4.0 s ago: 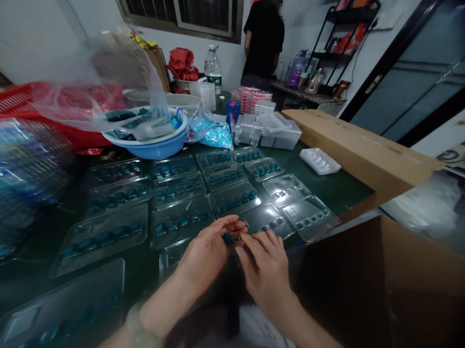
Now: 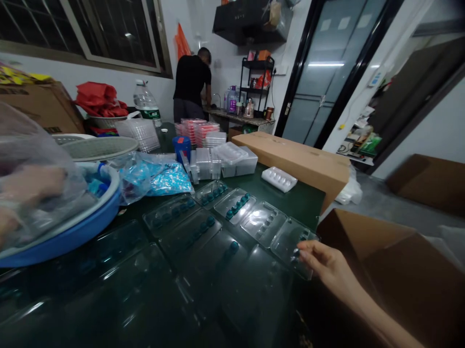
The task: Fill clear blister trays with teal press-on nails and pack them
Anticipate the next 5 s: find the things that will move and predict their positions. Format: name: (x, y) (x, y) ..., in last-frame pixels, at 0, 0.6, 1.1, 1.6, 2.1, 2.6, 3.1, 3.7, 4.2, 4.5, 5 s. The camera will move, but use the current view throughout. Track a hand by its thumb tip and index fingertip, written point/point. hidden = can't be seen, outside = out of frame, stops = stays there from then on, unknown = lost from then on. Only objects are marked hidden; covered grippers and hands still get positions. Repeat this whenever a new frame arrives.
teal press-on nail: hidden hidden hidden hidden outside outside outside outside (290, 313) (285, 307) (279, 347)
right hand: (303, 253)/(299, 249) (300, 239)/(296, 236) (296, 241)/(293, 235) (286, 247)/(282, 241) outside outside outside outside (301, 315)/(299, 319) (294, 308)/(293, 309) (281, 340)/outside

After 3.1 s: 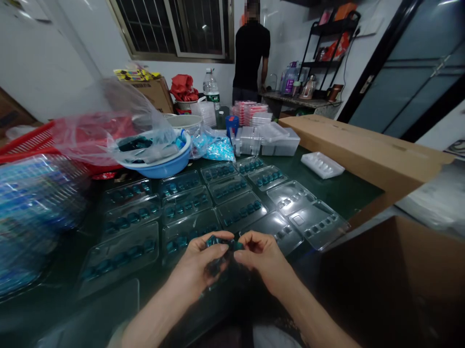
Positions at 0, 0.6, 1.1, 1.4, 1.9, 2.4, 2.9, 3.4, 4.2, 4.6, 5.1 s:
bunch of teal press-on nails: (215, 255) (215, 258) (169, 238) (172, 249) (206, 270) (216, 284) (211, 278) (206, 277) (199, 277) (210, 288) (211, 294)
teal press-on nail: (237, 246) (233, 258) (281, 241) (278, 237) (266, 253) (238, 262) (231, 258) (236, 268) hidden hidden hidden
left hand: (229, 245)/(232, 236) (227, 253)/(228, 248) (179, 230)/(181, 220) (184, 239)/(186, 231) (219, 259)/(224, 252) (229, 272)/(233, 264) (224, 261)/(226, 255) unknown
right hand: (237, 255)/(240, 251) (235, 266)/(236, 267) (289, 244)/(287, 247) (285, 239)/(284, 241) (268, 250)/(267, 255) (238, 257)/(241, 267) (240, 267)/(232, 257) (246, 269)/(238, 265) (238, 268)/(225, 251) (236, 275)/(231, 281) (238, 268)/(236, 266)

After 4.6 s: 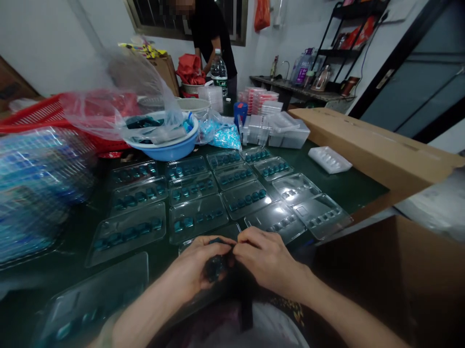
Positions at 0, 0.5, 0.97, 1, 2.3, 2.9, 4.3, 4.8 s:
bunch of teal press-on nails: (216, 264) (218, 269) (233, 275) (234, 275) (218, 257) (230, 269) (227, 263) (233, 259)
teal press-on nail: hidden (241, 249) (257, 252) (258, 251) (265, 229) hidden hidden hidden
left hand: (228, 246)/(230, 240) (235, 247)/(235, 253) (249, 250)/(246, 254) (249, 249)/(248, 252) (229, 233)/(238, 230) (241, 243)/(246, 228) (247, 242)/(245, 245) (246, 240)/(243, 239)
right hand: (242, 254)/(236, 259) (245, 248)/(242, 246) (259, 266)/(254, 253) (262, 263)/(257, 251) (270, 229)/(265, 228) (244, 240)/(244, 244) (248, 254)/(251, 245) (257, 250)/(255, 238)

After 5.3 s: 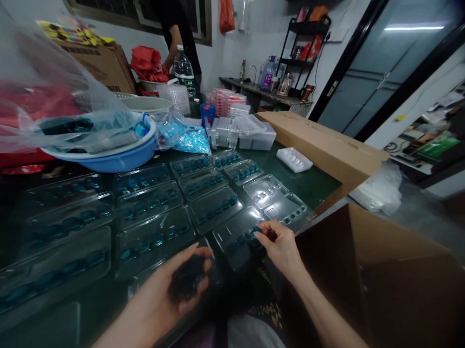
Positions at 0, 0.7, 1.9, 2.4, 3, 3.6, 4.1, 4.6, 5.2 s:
bunch of teal press-on nails: (187, 276) (195, 280) (199, 268) (197, 280) (205, 284) (195, 279) (204, 275) (206, 269) (207, 268)
teal press-on nail: (256, 230) (241, 240) hidden hidden (247, 235) stops
teal press-on nail: hidden hidden (206, 249) (210, 248) (236, 249) (254, 232) (251, 233) stops
left hand: (200, 249)/(208, 251) (209, 249)/(212, 248) (204, 240)/(213, 244) (211, 253)/(207, 254) (220, 256)/(222, 259) (210, 256)/(213, 248) (216, 254)/(214, 247) (217, 250)/(214, 243) (222, 250)/(219, 244)
right hand: (259, 232)/(259, 229) (248, 240)/(245, 226) (221, 247)/(219, 251) (222, 246)/(223, 250) (247, 254)/(241, 246) (262, 232)/(253, 229) (262, 236)/(250, 232) (252, 229)/(245, 218) (226, 258)/(222, 256)

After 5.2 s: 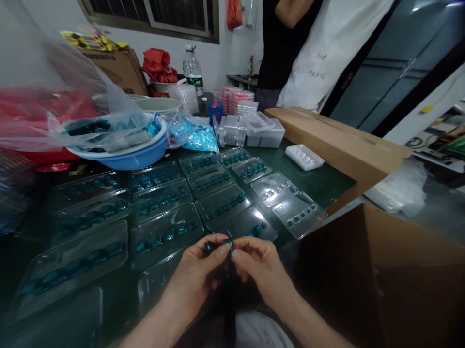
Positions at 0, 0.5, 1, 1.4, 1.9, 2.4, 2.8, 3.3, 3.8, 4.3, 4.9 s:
bunch of teal press-on nails: (215, 263) (211, 265) (213, 269) (214, 270) (221, 268) (213, 259) (216, 261) (226, 265) (232, 274) (228, 272) (227, 271)
teal press-on nail: (230, 246) (230, 248) (232, 255) (236, 252) (238, 254) (270, 222) (265, 223) stops
left hand: (230, 246)/(227, 240) (227, 252)/(223, 245) (229, 254)/(228, 259) (229, 250)/(225, 254) (233, 249)/(229, 247) (223, 238)/(226, 238) (226, 241)/(230, 238) (225, 228)/(244, 237) (238, 239)/(248, 249) (243, 250)/(238, 249) (243, 250)/(238, 257)
right hand: (234, 254)/(230, 252) (231, 261)/(238, 256) (232, 273)/(239, 249) (236, 260)/(238, 246) (244, 263)/(239, 252) (276, 223)/(273, 219) (270, 225)/(263, 221) (267, 228)/(259, 213) (248, 251)/(245, 250) (239, 254)/(238, 243) (239, 258)/(249, 253)

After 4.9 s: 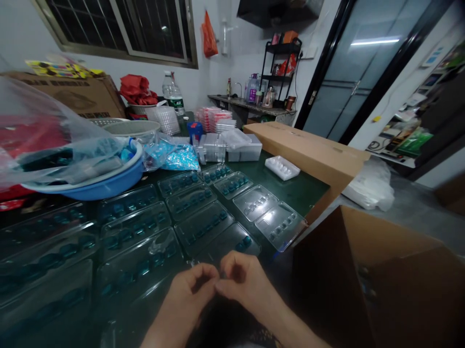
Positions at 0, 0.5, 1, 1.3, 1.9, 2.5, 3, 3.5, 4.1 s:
bunch of teal press-on nails: (205, 304) (204, 303) (199, 304) (197, 300) (202, 294) (187, 283) stops
teal press-on nail: (220, 277) (220, 280) (218, 277) (217, 274) (217, 274) (249, 209) (248, 208) (248, 211) (246, 215)
left hand: (223, 276)/(219, 285) (216, 277)/(215, 283) (216, 274)/(213, 278) (212, 271)/(206, 266) (216, 266)/(214, 266) (201, 260)/(202, 261) (201, 260)/(202, 261) (201, 262)/(202, 262) (203, 258)/(205, 259)
right hand: (216, 287)/(228, 279) (225, 284)/(221, 273) (226, 275)/(232, 281) (226, 266)/(230, 275) (223, 283)/(215, 272) (249, 208)/(249, 207) (251, 207)/(249, 207) (251, 211)/(248, 209) (251, 213)/(246, 214)

